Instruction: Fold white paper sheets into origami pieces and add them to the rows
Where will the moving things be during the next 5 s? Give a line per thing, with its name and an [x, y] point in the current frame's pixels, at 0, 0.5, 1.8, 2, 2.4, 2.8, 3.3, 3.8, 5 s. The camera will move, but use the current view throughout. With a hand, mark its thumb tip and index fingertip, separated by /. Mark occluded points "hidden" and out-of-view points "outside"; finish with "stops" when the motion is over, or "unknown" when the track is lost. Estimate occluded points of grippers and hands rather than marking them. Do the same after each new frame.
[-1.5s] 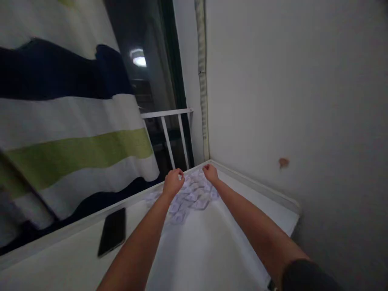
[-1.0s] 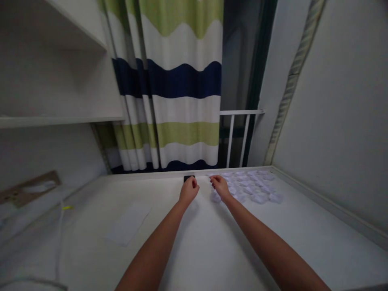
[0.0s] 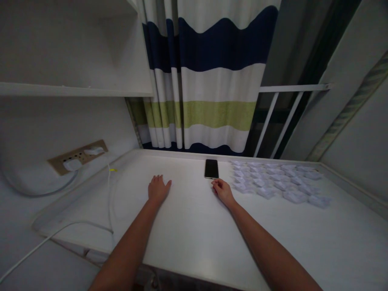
white paper sheet: [155, 192] [155, 191] [158, 182] [163, 173] [207, 183] [221, 185] [221, 195] [220, 196] [224, 190]
left hand: [170, 181]/[162, 176] [166, 184]/[160, 179] [157, 176]/[156, 171] [163, 166]/[163, 163] [200, 167]/[211, 174] [215, 183]/[212, 188] [212, 189]/[213, 186] [216, 190]/[214, 184] [220, 189]/[218, 189]
right hand: [213, 183]/[212, 185] [212, 183]/[212, 186] [213, 184]/[212, 186] [212, 182]/[212, 184] [212, 180]/[214, 179] [227, 186]/[229, 185] [230, 190]/[227, 187] [228, 190]/[225, 188] [227, 189]/[229, 191]

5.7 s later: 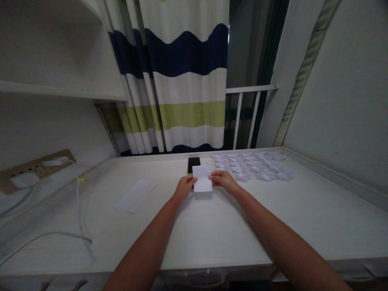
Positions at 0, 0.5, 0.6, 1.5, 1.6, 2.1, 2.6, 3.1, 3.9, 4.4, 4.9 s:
right hand: [207, 178]/[209, 178] [207, 178]/[208, 179] [206, 180]/[209, 181] [205, 180]/[209, 181] [204, 181]/[207, 182] [204, 183]/[207, 182] [208, 174]/[208, 174] [209, 173]/[209, 173] stops

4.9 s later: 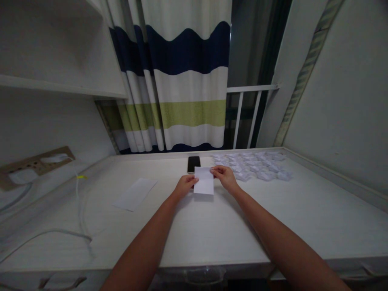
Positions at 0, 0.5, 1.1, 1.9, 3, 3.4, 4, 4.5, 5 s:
white paper sheet: [204, 180] [202, 177] [203, 181] [202, 180] [203, 183] [202, 187] stops
left hand: [201, 180]/[201, 181] [198, 175]/[198, 174] [198, 178]/[200, 174] [195, 178]/[199, 176] [201, 181]/[200, 177] [203, 182]/[201, 185] [202, 181]/[199, 184] [205, 182]/[202, 187] [204, 181]/[203, 186]
right hand: [209, 171]/[211, 171] [207, 176]/[208, 174] [209, 176]/[206, 173] [210, 175]/[205, 174] [206, 175]/[206, 178] [204, 179]/[204, 181] [208, 169]/[206, 177] [204, 176]/[207, 181] [203, 177]/[204, 181]

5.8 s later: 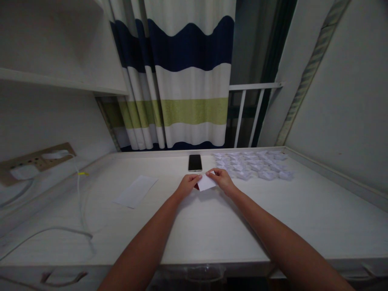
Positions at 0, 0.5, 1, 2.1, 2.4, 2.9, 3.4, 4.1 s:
white paper sheet: [206, 182] [207, 183] [207, 182] [201, 175] [203, 178] [200, 179] [201, 181] [203, 184]
left hand: [204, 176]/[203, 183] [204, 177]/[203, 184] [203, 175]/[203, 183] [197, 170]/[197, 174] [202, 175]/[200, 174] [201, 174]/[202, 175] [201, 177]/[199, 175] [201, 177]/[200, 177]

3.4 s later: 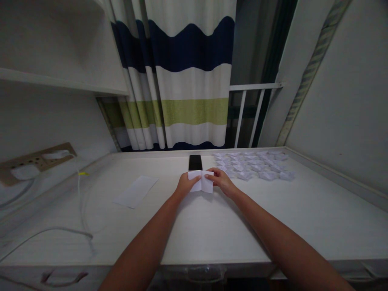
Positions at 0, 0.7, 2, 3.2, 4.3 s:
right hand: [205, 176]/[206, 174] [206, 177]/[205, 175] [205, 178]/[201, 177] [203, 180]/[199, 180] [206, 176]/[206, 171]

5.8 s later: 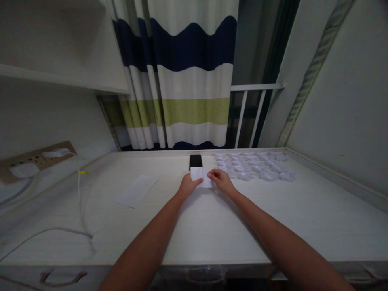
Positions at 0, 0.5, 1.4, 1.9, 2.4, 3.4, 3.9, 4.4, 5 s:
white paper sheet: [202, 177] [200, 175] [200, 175] [203, 178] [206, 182] [206, 185] [206, 186] stops
left hand: [203, 180]/[201, 175] [201, 178]/[199, 174] [200, 177]/[198, 173] [203, 181]/[202, 175] [203, 177]/[205, 169] [202, 172]/[207, 175] [208, 181]/[206, 187] stops

